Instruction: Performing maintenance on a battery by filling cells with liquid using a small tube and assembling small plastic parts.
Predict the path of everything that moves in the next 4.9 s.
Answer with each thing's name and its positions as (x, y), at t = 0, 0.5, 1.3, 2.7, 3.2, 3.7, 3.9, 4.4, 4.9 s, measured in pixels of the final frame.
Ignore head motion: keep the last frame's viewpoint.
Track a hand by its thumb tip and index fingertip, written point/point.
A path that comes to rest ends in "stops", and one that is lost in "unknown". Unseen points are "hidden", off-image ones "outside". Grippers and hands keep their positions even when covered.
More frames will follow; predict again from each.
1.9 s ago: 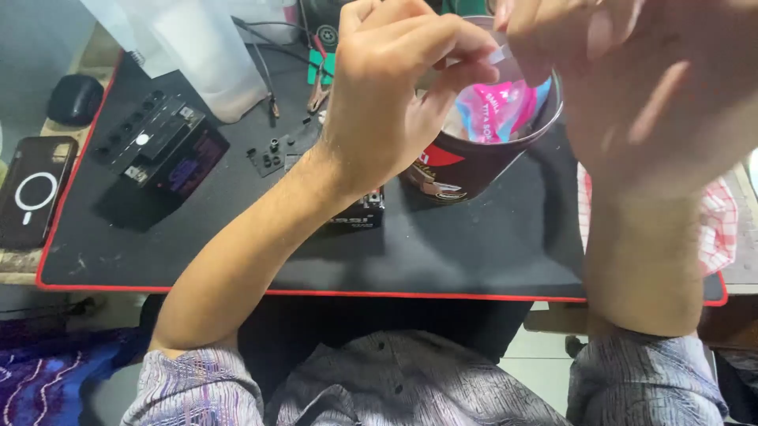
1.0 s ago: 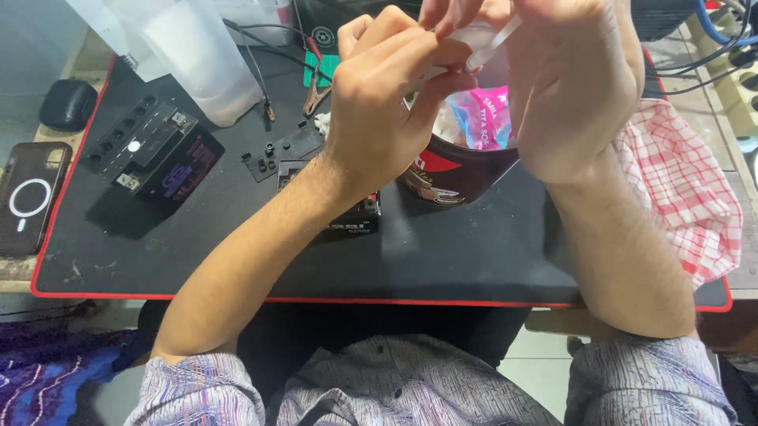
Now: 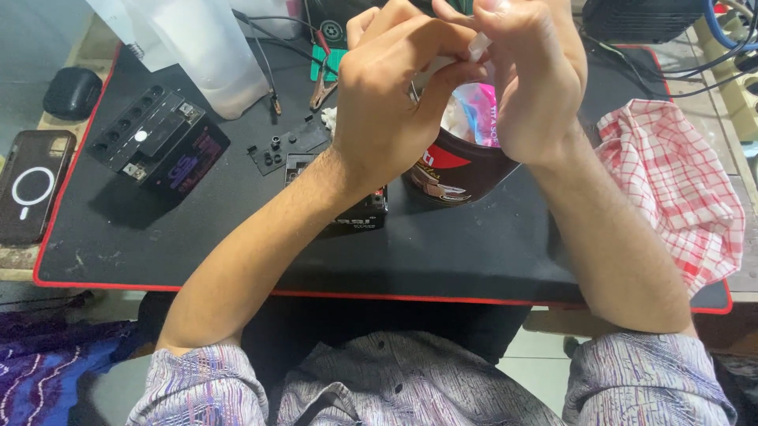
thin clear plastic syringe: (478, 47) (462, 52) (450, 75) (359, 131) (365, 146) (389, 150) (384, 147) (374, 145) (371, 135)
left hand: (476, 53)/(473, 63) (468, 52)/(470, 59) (414, 59)/(418, 63) (366, 143)/(349, 141) (364, 149)/(353, 153) (369, 152)/(352, 158) (370, 154)/(349, 159) (332, 126)/(339, 131) (295, 112)/(339, 136)
right hand: (495, 25)/(488, 30) (459, 12)/(399, 1) (430, 35)/(400, 60) unknown

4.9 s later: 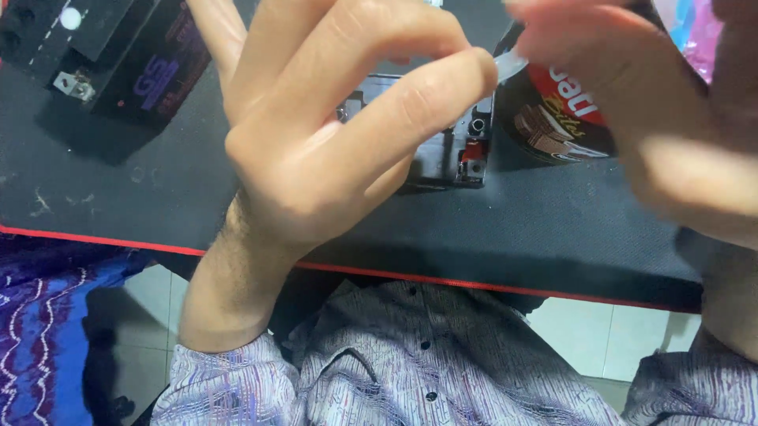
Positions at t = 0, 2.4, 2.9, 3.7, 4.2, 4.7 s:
left hand: (383, 14)/(474, 82) (486, 59)/(483, 53) (508, 82)/(510, 70) (472, 99)/(477, 94) (481, 100)/(469, 107) (474, 98)/(469, 108)

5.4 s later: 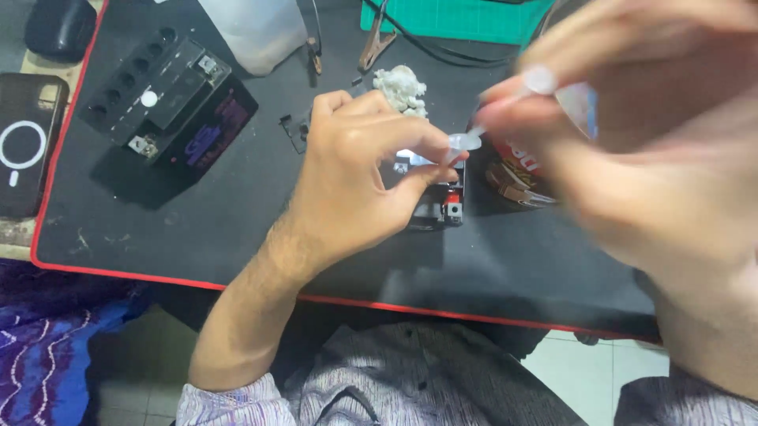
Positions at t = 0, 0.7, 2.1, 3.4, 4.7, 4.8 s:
thin clear plastic syringe: (465, 141) (473, 127) (574, 329) (719, 400) (662, 394) (613, 350)
left hand: (453, 165)/(442, 170) (455, 172)/(448, 166) (529, 380)/(587, 347) (560, 404)/(558, 400) outside/(537, 421) outside
right hand: (545, 102)/(547, 44) (461, 92)/(493, 64) (586, 307)/(549, 310) outside/(754, 394) outside/(717, 328) (663, 351)/(616, 280)

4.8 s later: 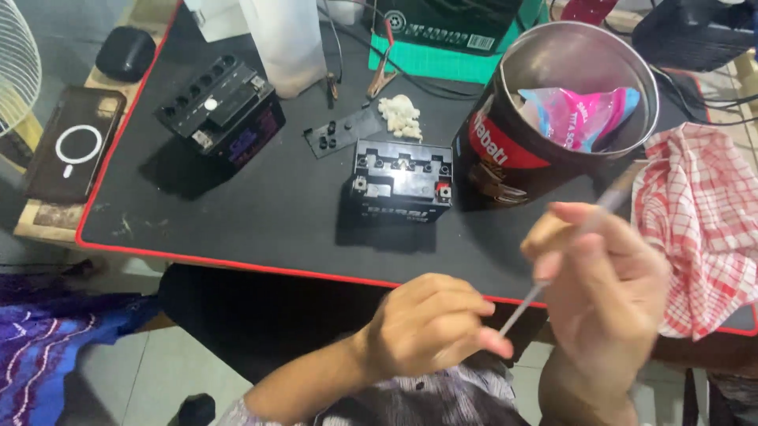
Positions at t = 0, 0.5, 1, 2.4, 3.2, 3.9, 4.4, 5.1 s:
thin clear plastic syringe: (563, 251) (529, 237) (638, 151) (668, 75) (689, 73) (655, 82) (689, 91) hidden
left hand: (517, 343)/(493, 325) (487, 346)/(514, 350) (694, 202)/(691, 201) outside outside (685, 58)/(713, 61) (730, 75)/(717, 94) outside
right hand: (591, 241)/(561, 206) (544, 209)/(547, 156) (621, 145)/(603, 115) (646, 71)/(614, 96) (640, 69)/(613, 90) (626, 86)/(601, 103) (657, 84)/(612, 106) (654, 114)/(635, 147)

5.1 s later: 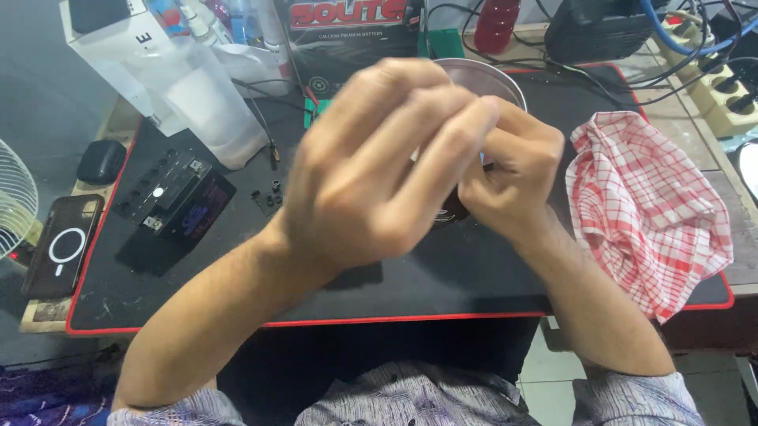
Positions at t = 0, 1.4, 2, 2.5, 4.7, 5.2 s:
thin clear plastic syringe: hidden hidden (531, 128) (330, 162) (341, 171) (334, 170)
left hand: (474, 116)/(479, 105) (478, 170)/(488, 141) (409, 201)/(388, 133) (305, 184)/(296, 159) unknown
right hand: (475, 130)/(470, 160) (456, 136)/(443, 140) (562, 113)/(534, 122) (332, 167)/(326, 171) (334, 171)/(345, 182) (342, 172)/(341, 170)

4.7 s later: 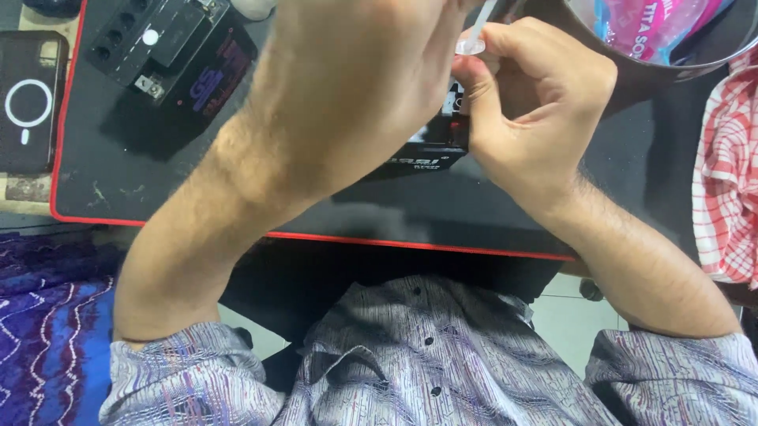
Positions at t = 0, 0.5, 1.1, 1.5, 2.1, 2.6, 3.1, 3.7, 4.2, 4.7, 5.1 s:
thin clear plastic syringe: (471, 44) (471, 40) (476, 37) (475, 21) (476, 31) (479, 25) (467, 35) (483, 5) outside outside outside
right hand: (464, 42)/(468, 64) (465, 47)/(468, 43) (468, 53)/(483, 46) (476, 47)/(482, 46) (466, 57)/(485, 55) (469, 53)/(487, 58) (478, 44)/(486, 76) (479, 38)/(482, 74) (477, 39)/(483, 76) (474, 37)/(479, 70) (475, 46)/(480, 78)

